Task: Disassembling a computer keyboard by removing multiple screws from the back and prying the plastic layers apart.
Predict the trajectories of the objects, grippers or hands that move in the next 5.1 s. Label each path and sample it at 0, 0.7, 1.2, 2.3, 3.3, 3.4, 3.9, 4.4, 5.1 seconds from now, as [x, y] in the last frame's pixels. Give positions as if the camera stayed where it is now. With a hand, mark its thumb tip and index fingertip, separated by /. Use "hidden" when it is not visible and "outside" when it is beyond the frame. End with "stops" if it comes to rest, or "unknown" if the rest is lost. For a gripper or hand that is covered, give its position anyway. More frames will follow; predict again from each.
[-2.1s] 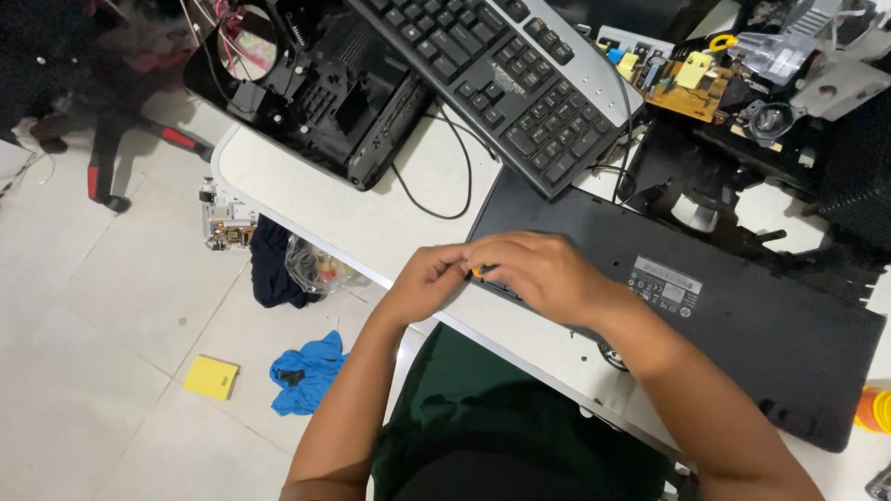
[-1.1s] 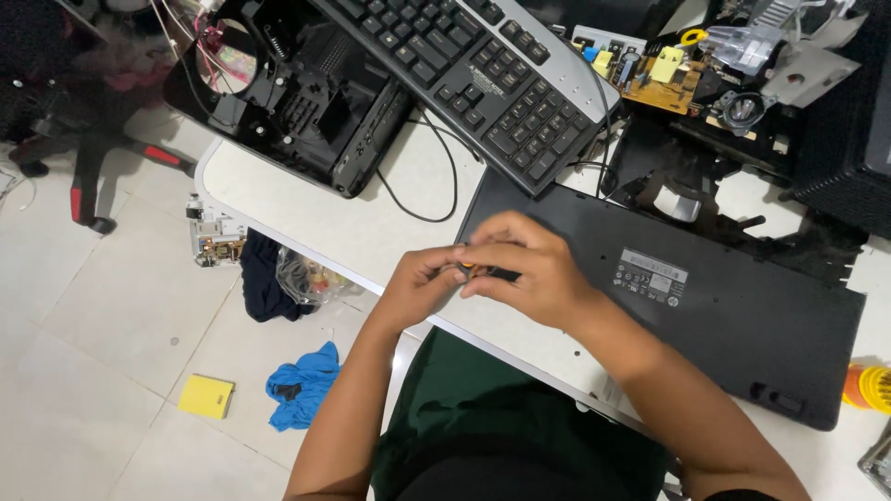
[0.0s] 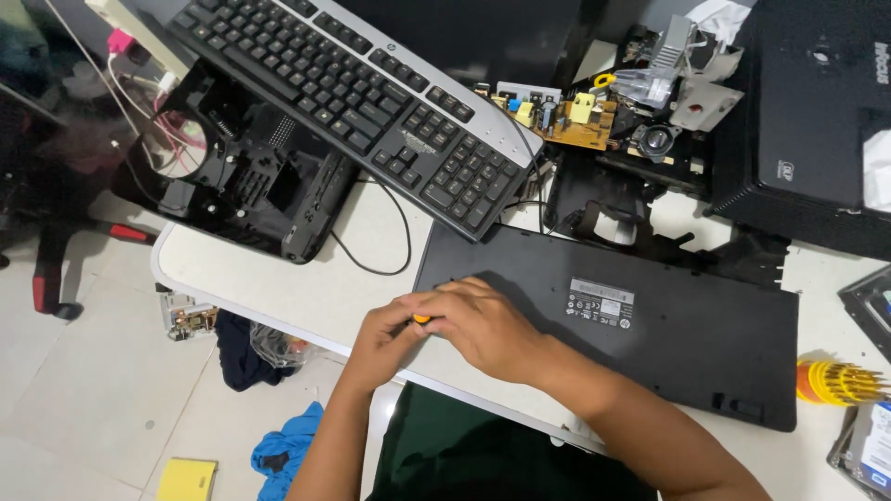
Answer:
black keyboard with a label on its back: [601, 323] [607, 320] [615, 303] [624, 309] [626, 305] [626, 304] [622, 305] [617, 313] [604, 321]
orange and black screwdriver: [422, 319] hidden hidden hidden [445, 323] [450, 321] [435, 309] hidden hidden
left hand: [437, 326]/[441, 322] [433, 323]/[443, 329] [430, 332]/[436, 314] [434, 329]/[437, 322] [432, 349]/[409, 334] [435, 345]/[415, 331] [421, 327]/[430, 321] [431, 332]/[408, 331] [437, 321]/[433, 303]
right hand: [426, 324]/[412, 310] [425, 325]/[412, 312] [431, 314]/[418, 313] [429, 320]/[408, 314] [413, 338]/[412, 320] [416, 333]/[415, 319] [429, 324]/[423, 318] [426, 335]/[421, 315] [431, 318]/[421, 305]

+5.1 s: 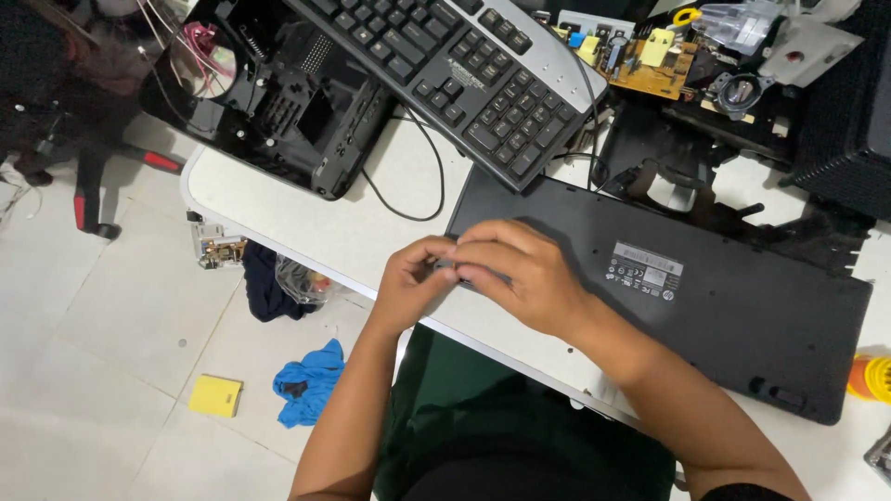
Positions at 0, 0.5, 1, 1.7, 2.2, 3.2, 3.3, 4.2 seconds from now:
orange and black screwdriver: hidden [470, 249] [678, 276] [701, 358] [711, 383] [642, 412] [640, 409] [695, 421]
left hand: [462, 273]/[460, 254] [453, 281]/[458, 271] [512, 297]/[507, 293] [601, 361]/[592, 360] [610, 359]/[595, 354] [616, 357]/[602, 351] [616, 359]/[604, 353] [659, 328]/[647, 317]
right hand: [458, 268]/[449, 253] [486, 237]/[473, 224] [707, 263]/[706, 237] [736, 368]/[755, 358] [766, 417]/[772, 398] [628, 417]/[639, 420] [622, 418]/[630, 419] [677, 422]/[698, 438]

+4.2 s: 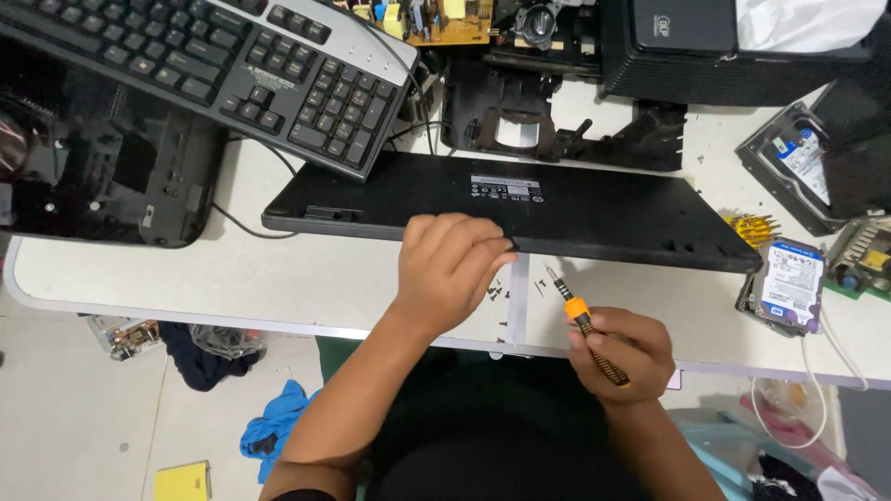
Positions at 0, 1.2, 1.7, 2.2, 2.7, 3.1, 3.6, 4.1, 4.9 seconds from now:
black keyboard with a label on its back: [507, 209] [507, 194] [505, 192] [501, 196] [525, 180] [507, 195] [511, 184] [516, 193] [539, 206]
orange and black screwdriver: [585, 324] [588, 296] [635, 280] [593, 259] [589, 251] [594, 264] [577, 273] stops
left hand: [516, 253]/[506, 246] [518, 233]/[506, 231] [518, 231]/[500, 222] [527, 194]/[511, 192] [538, 142]/[519, 147] [508, 196]/[514, 188] [493, 197]/[510, 181] [480, 220]/[489, 219] [502, 249]/[484, 262]
right hand: [569, 331]/[588, 338] [559, 280]/[573, 291] [592, 259]/[618, 257] [582, 268]/[610, 270] [592, 246]/[583, 231] [593, 264]/[584, 250] [604, 222]/[609, 220] [532, 185]/[532, 172] [606, 242]/[617, 203]

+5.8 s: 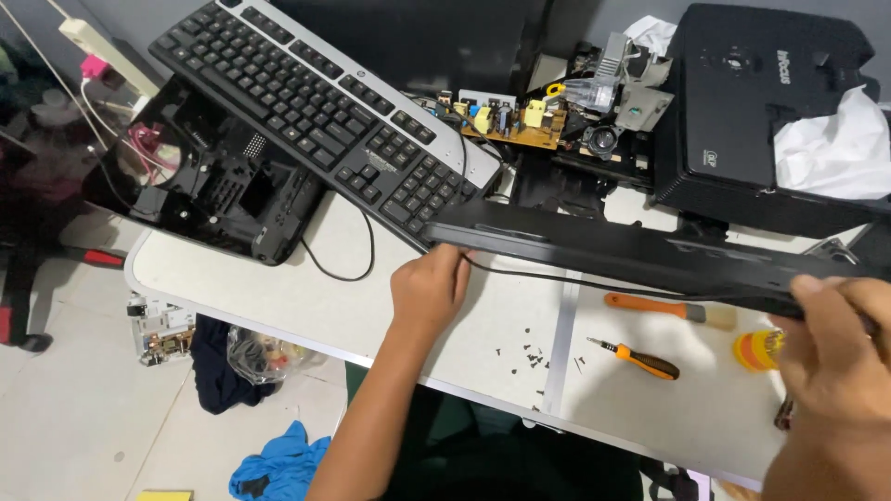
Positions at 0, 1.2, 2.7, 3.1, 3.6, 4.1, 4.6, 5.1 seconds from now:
black keyboard with a label on its back: [661, 257] [573, 249] [552, 256] [551, 255] [554, 259] [559, 249] [538, 254] [540, 246]
left hand: [458, 256]/[458, 261] [415, 228]/[425, 227] [543, 272]/[535, 249] [535, 259]/[532, 253] [531, 256]/[529, 259] [522, 244]/[533, 243] [344, 242]/[332, 222] [369, 240]/[343, 226]
right hand: [804, 304]/[806, 276] [572, 243]/[575, 218] [553, 228]/[559, 237] [544, 227]/[547, 237] [545, 248]/[532, 238] [544, 236]/[533, 227] [554, 232]/[540, 222] [548, 233]/[533, 220]

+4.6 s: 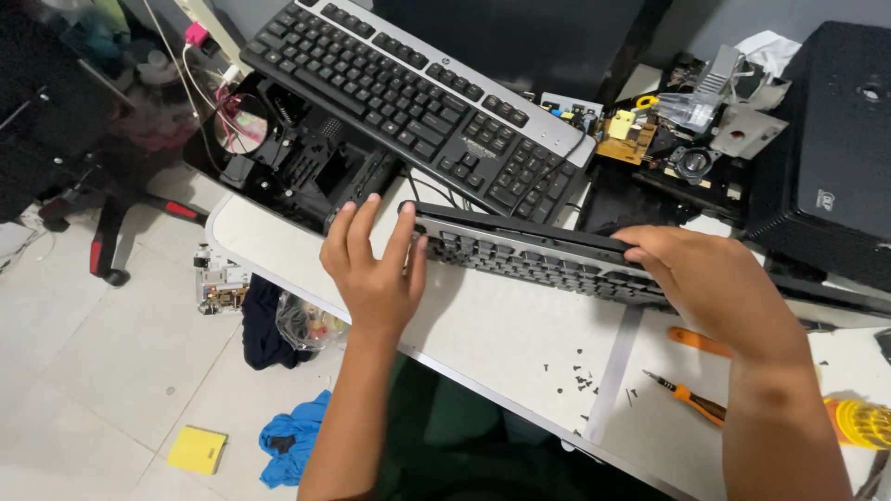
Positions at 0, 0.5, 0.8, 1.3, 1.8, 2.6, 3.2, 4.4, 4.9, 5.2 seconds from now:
left hand: [421, 232]/[413, 210] [448, 233]/[423, 216] [458, 233]/[421, 217] [469, 230]/[423, 225] [462, 235]/[425, 222] [616, 310]/[618, 251] [619, 296]/[610, 246] [643, 262]/[619, 245] stops
right hand: [638, 252]/[620, 238] [631, 251]/[613, 235] [631, 251]/[615, 234] [636, 256]/[621, 236] [639, 252]/[624, 235] [624, 245]/[609, 241] [619, 246]/[627, 254] [752, 302]/[763, 279] [763, 276]/[767, 271] [769, 265]/[779, 263]

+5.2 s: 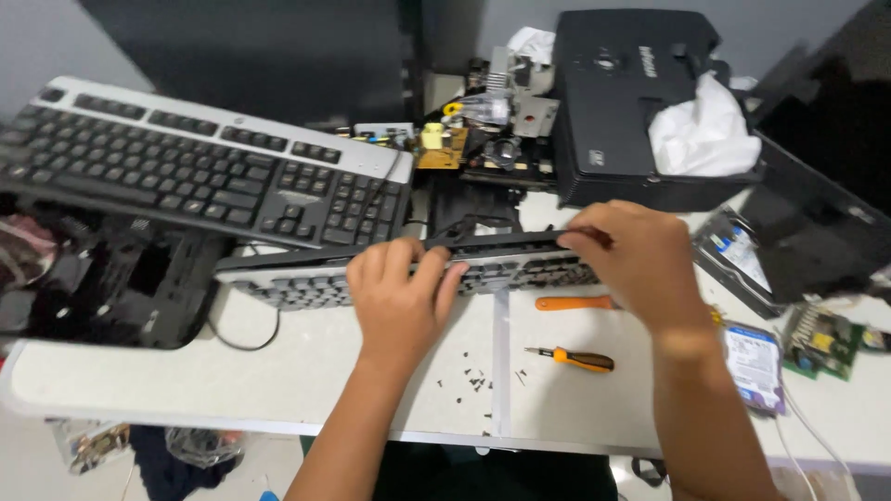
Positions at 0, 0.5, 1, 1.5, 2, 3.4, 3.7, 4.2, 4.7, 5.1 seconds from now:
left hand: [462, 262]/[442, 259] [469, 261]/[433, 262] [479, 269]/[439, 266] [485, 263]/[444, 266] [469, 250]/[437, 273] [494, 277]/[461, 274] [494, 281]/[472, 256] [512, 298]/[489, 255] [513, 287]/[487, 253] [516, 293]/[502, 242]
right hand: [566, 230]/[570, 226] [655, 343]/[642, 330] [651, 249]/[651, 232] [611, 236]/[608, 241] [613, 241]/[607, 251] [611, 237]/[621, 239] [612, 232]/[636, 243] [621, 233]/[633, 241] [616, 230]/[631, 245] [615, 230]/[624, 242]

